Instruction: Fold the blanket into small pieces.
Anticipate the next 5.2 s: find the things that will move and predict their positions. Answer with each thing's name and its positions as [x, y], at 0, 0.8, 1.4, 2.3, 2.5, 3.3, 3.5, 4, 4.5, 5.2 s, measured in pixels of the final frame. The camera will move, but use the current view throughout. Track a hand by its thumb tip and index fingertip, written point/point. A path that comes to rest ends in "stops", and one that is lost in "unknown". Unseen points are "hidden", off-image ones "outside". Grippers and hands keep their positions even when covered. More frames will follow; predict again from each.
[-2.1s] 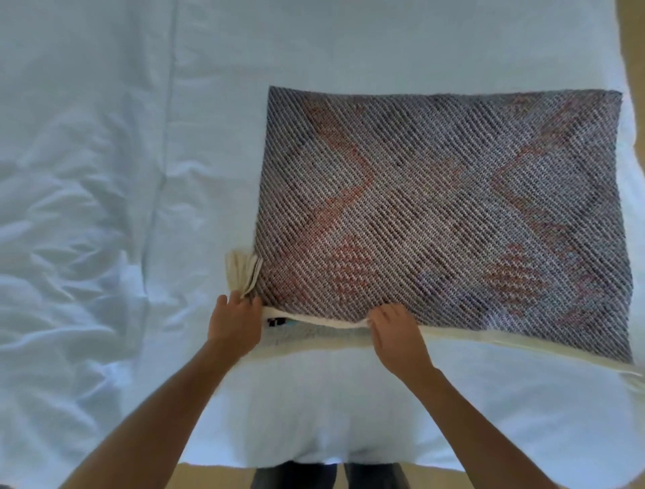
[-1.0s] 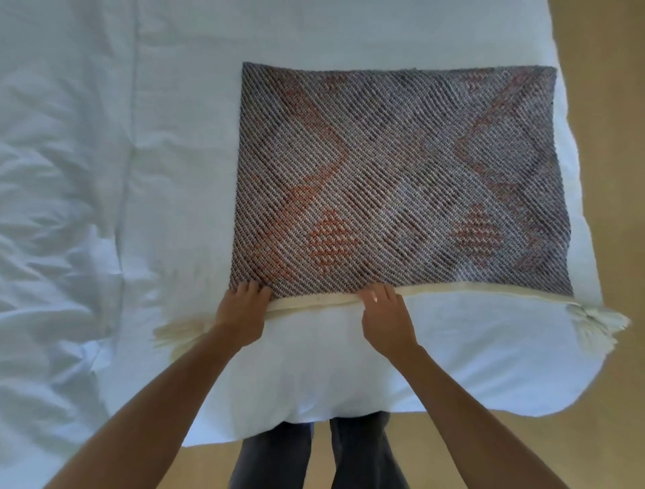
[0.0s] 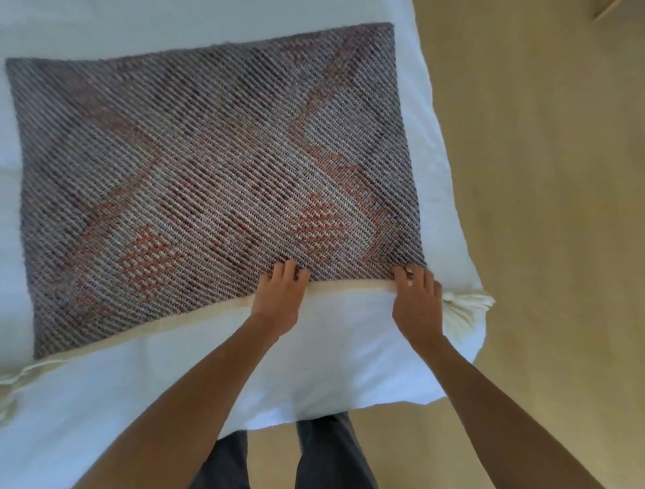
gray and orange knit blanket with tassels: [222, 173] [240, 179] [188, 170] [100, 192] [98, 195] [93, 195] [105, 195] [93, 193] [123, 198] [140, 193]
left hand: [290, 297]/[299, 270] [344, 265]/[343, 254] [320, 156]/[309, 149] [16, 204]/[28, 201] [19, 210]/[30, 205] [43, 323]/[35, 322] [48, 355]/[59, 326] [28, 282]/[24, 282] [31, 80]/[24, 78] [24, 92]/outside
right hand: [410, 302]/[403, 276] [414, 273]/[421, 267] [291, 285]/[293, 272] [21, 332]/[34, 315] [22, 334]/[32, 320] [37, 284]/[14, 263] [49, 288]/[12, 276] [41, 217]/[32, 199] [133, 74]/[135, 58] [157, 102]/[172, 78]

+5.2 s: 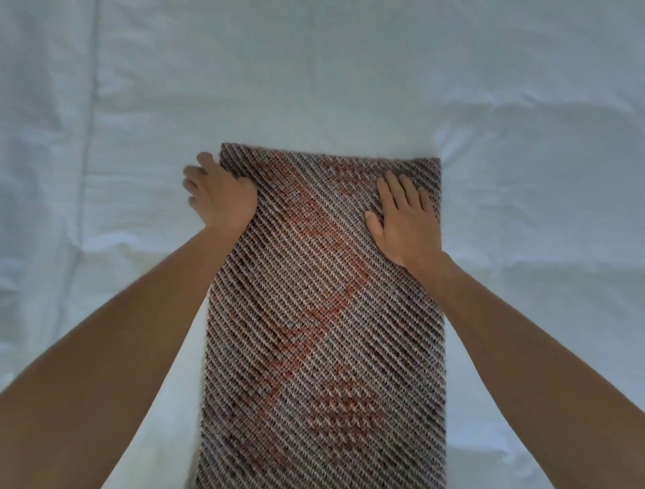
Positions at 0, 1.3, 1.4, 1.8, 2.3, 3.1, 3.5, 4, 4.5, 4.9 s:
gray and orange knit blanket with tassels: [329, 313] [329, 330] [327, 349] [326, 405] [316, 434] [318, 407] [321, 424] stops
left hand: [233, 181]/[208, 159] [233, 197]/[235, 173] [226, 224]/[226, 202] [212, 405]/[223, 369] outside [306, 373]/[283, 328] [259, 386]/[224, 343] [309, 445]/[282, 393] [257, 441]/[220, 397] [229, 423]/[185, 396]
right hand: [371, 210]/[385, 179] [405, 189]/[422, 174] [417, 223]/[431, 200] [422, 397]/[423, 362] outside [329, 374]/[350, 332] [387, 385]/[416, 343] [330, 443]/[352, 392] [390, 437]/[418, 393] [400, 431]/[450, 396]

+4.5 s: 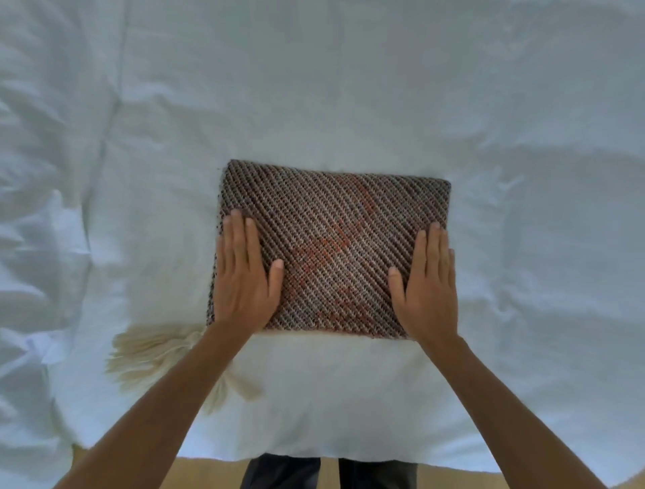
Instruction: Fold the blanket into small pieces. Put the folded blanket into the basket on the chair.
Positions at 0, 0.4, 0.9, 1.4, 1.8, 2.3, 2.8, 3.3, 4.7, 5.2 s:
gray and orange knit blanket with tassels: [333, 252] [332, 252] [332, 255] [424, 396] outside outside outside outside hidden hidden
left hand: [278, 258]/[247, 222] [254, 243]/[215, 221] [260, 248]/[248, 243] [296, 350]/[291, 323] outside outside outside outside unknown
right hand: [394, 266]/[421, 232] [403, 265]/[449, 238] [402, 267]/[416, 261] [569, 459]/[576, 413] outside outside outside unknown

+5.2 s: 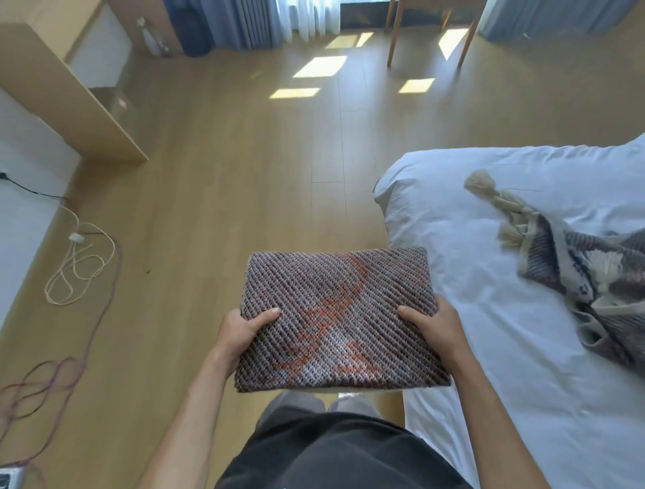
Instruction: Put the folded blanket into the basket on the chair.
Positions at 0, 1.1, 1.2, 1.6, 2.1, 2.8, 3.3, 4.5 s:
gray and orange knit blanket with tassels: [341, 320] [358, 84] [367, 69] [394, 16] outside outside outside outside
left hand: [281, 313]/[272, 308] [324, 69]/[318, 73] [334, 54]/[328, 59] [364, 2]/[359, 3] outside outside outside outside
right hand: [396, 309]/[408, 295] [396, 79]/[406, 82] [403, 63]/[413, 67] [427, 11]/[433, 19] outside outside outside outside

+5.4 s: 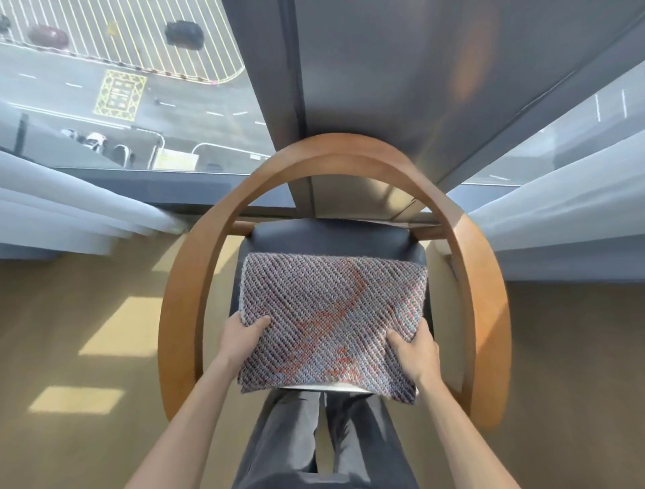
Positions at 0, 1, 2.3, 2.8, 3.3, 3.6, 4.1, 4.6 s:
left hand: [269, 317]/[262, 312] [305, 315]/[294, 288] [304, 323]/[295, 293] [304, 330]/[299, 315] [331, 368]/[329, 366] [336, 418]/[333, 410] outside outside
right hand: [389, 331]/[403, 320] [355, 306]/[363, 287] [356, 312]/[370, 290] [361, 331]/[364, 325] [432, 407]/[422, 396] outside outside outside

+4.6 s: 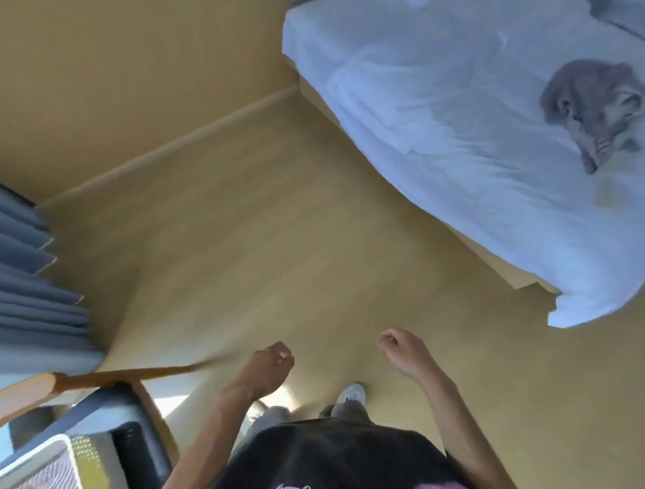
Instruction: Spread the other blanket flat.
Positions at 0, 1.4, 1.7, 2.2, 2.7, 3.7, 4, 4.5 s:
left hand: [292, 353]/[294, 356] outside outside outside outside outside outside/[631, 145] outside/[638, 149]
right hand: [381, 338]/[376, 343] outside outside outside outside outside outside outside

